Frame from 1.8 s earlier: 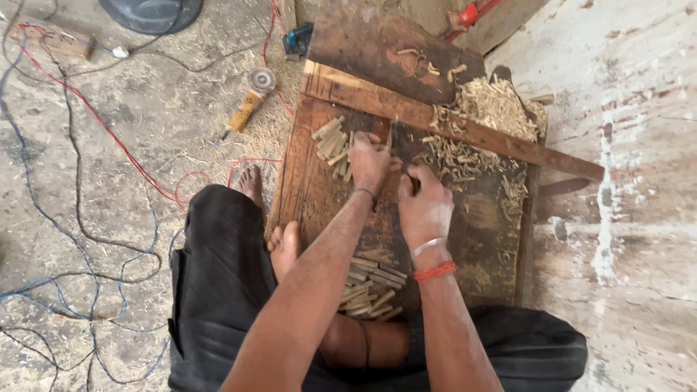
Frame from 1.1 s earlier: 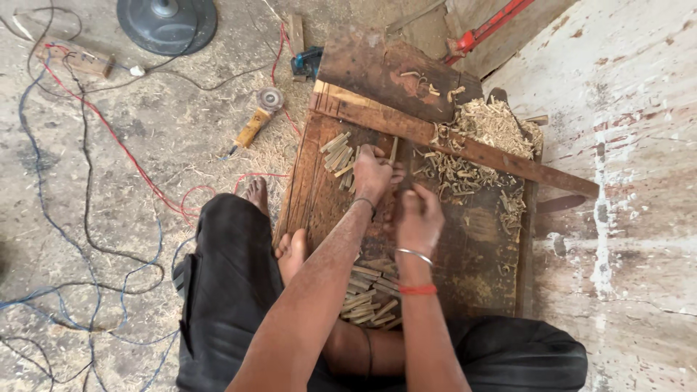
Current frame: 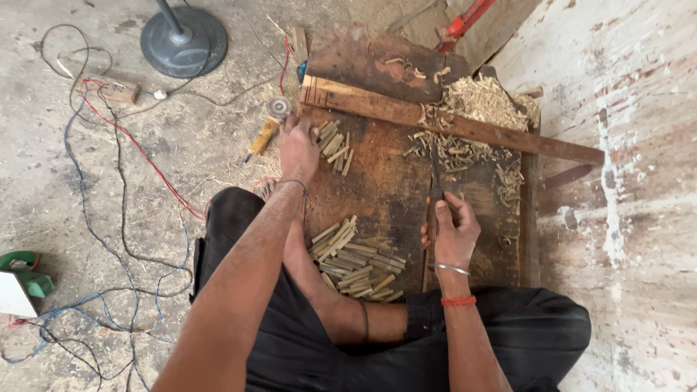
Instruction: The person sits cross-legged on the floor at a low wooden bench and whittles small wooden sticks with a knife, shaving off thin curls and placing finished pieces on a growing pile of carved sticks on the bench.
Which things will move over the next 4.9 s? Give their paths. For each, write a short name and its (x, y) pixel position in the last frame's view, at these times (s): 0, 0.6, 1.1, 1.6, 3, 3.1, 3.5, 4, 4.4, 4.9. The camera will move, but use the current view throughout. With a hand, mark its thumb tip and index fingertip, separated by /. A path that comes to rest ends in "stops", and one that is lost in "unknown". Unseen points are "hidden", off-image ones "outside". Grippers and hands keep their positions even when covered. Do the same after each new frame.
dark-bladed carving knife: (435, 191) (437, 165) (445, 155) (440, 156) (441, 127) (442, 128) (445, 129) (451, 130) (448, 127) (444, 121)
small pale wooden stick: (310, 128) (350, 97) stops
small pale wooden stick: hidden (362, 209) (390, 155) (402, 125) (419, 105) (421, 106) (425, 109) (425, 105) stops
left hand: (312, 130)/(311, 123) (376, 200)/(359, 191) (387, 140)/(385, 145) (392, 120)/(395, 118) (417, 116)/(416, 113) (418, 116)/(414, 113) (415, 119)/(418, 114) (421, 113)/(421, 112) stops
right hand: (440, 201)/(443, 193) (441, 180)/(442, 173) (450, 170)/(452, 163) (446, 172)/(446, 165) (445, 138)/(445, 134) (446, 139)/(446, 136) (447, 141)/(448, 136) (452, 145)/(453, 141) (450, 139)/(453, 131) (444, 134)/(449, 128)

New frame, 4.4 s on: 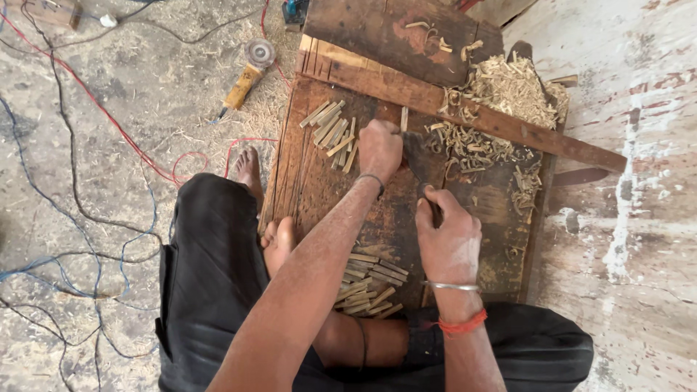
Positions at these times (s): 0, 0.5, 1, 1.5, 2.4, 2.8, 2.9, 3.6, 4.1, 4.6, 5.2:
dark-bladed carving knife: (424, 183) (419, 174) (415, 160) (416, 157) (421, 184) (419, 180) (423, 185) (420, 182) (417, 172) (412, 174) (418, 191)
left hand: (394, 133)/(398, 128) (393, 132)/(397, 130) (394, 134)/(395, 131) (396, 136)/(400, 137) (397, 144)/(399, 138) (398, 150)/(405, 152) (398, 149)/(402, 149) (399, 149)/(402, 146) (397, 146)/(394, 137) (401, 150)/(400, 147) (400, 150)/(402, 140)
right hand: (424, 199)/(429, 188) (418, 192)/(424, 183) (418, 183)/(422, 179) (419, 169)/(425, 163) (423, 203)/(428, 195) (423, 198)/(428, 192) (423, 197)/(428, 188) (422, 204)/(427, 197) (416, 187)/(421, 180) (408, 189)/(414, 184) (419, 215)/(424, 206)

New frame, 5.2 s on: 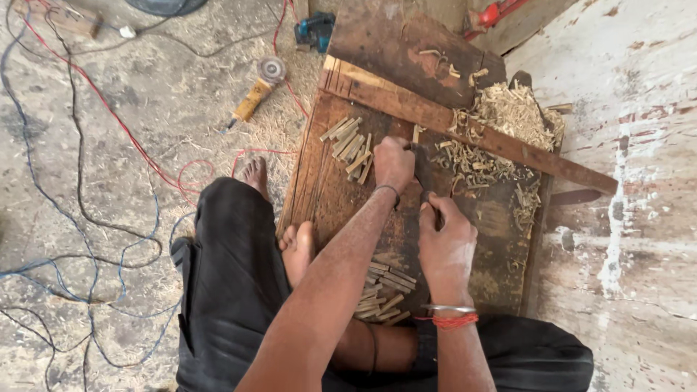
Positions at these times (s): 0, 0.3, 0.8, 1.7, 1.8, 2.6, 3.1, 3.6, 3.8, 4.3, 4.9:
dark-bladed carving knife: (426, 185) (425, 172) (425, 185) (427, 180) (428, 182) (432, 182) (430, 173) (443, 185) (429, 188) (430, 194) (432, 207)
left hand: (406, 152)/(408, 144) (404, 153)/(404, 155) (405, 151)/(409, 142) (409, 153)/(411, 146) (409, 155)/(417, 154) (415, 152)/(417, 158) (418, 157)/(421, 162) (413, 154)/(416, 152) (408, 156)/(408, 149) (405, 155)/(407, 151) (400, 160)/(397, 154)
right hand: (427, 208)/(431, 199) (421, 183)/(427, 177) (425, 199)/(429, 190) (432, 197)/(433, 189) (431, 202)/(431, 194) (433, 195)/(436, 189) (432, 189)/(434, 185) (447, 190)/(445, 185) (433, 199)/(434, 193) (434, 209)/(435, 203) (432, 225)/(435, 216)

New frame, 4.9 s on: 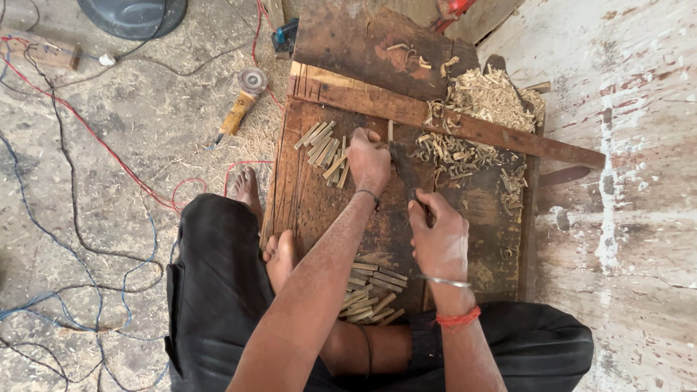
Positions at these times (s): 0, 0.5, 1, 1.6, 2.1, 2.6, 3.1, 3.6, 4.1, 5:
right hand: (412, 204)/(415, 195) (414, 206)/(418, 197) (409, 196)/(413, 188) (406, 181)/(410, 175) (416, 207)/(420, 190) (412, 207)/(416, 189) (408, 202)/(411, 188) (406, 199)/(410, 186) stops

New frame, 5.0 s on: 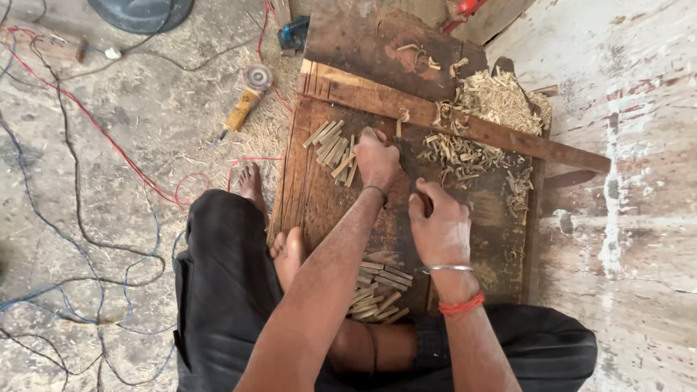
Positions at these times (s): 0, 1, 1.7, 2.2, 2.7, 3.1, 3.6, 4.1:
dark-bladed carving knife: (413, 179) (415, 174) (413, 168) (410, 160) (422, 181) (406, 176) stops
small pale wooden stick: (399, 132) (400, 135) (399, 133) (398, 135) (392, 132) (382, 129) (384, 129) (390, 130)
left hand: (386, 145)/(381, 140) (389, 152)/(382, 145) (392, 145)/(386, 139) (389, 144)/(381, 135) (386, 144)/(396, 125) (378, 141)/(380, 129) (380, 137)/(376, 134) (382, 147)/(392, 144)
right hand: (416, 193)/(420, 181) (418, 197)/(421, 181) (412, 183)/(416, 167) (410, 172)/(414, 162) (424, 200)/(426, 188) (408, 194)/(410, 184) (410, 191)/(413, 178) (411, 188)/(413, 178)

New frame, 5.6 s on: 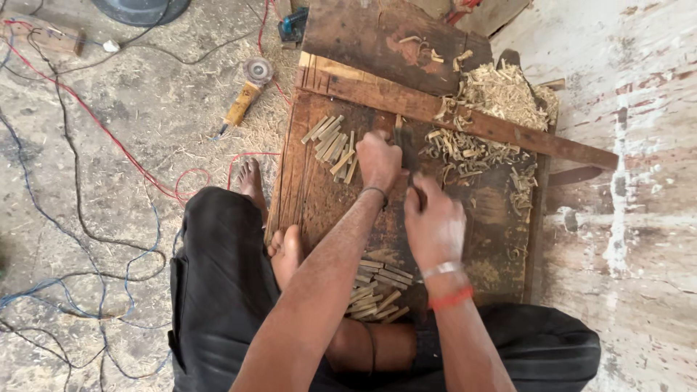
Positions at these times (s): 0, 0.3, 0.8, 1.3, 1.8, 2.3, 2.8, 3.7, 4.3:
dark-bladed carving knife: (412, 169) (415, 180) (417, 175) (412, 169) (410, 163) (408, 152) (423, 162) (421, 189) (424, 192)
small pale wooden stick: (397, 128) (398, 129) (399, 130) (398, 127) (399, 125) (397, 124) (397, 120) (303, 94) (322, 110)
left hand: (387, 141)/(389, 135) (391, 149)/(398, 143) (392, 150)/(397, 146) (389, 141)/(389, 133) (394, 141)/(394, 138) (393, 141)/(391, 140) (395, 128)/(395, 124) (302, 93)/(301, 92) (346, 189)/(343, 192)
right hand: (412, 184)/(415, 173) (417, 192)/(421, 181) (420, 192)/(425, 180) (417, 187)/(421, 177) (413, 180)/(418, 168) (406, 168)/(411, 162) (428, 172)/(429, 166) (422, 207)/(425, 193) (424, 207)/(428, 193)

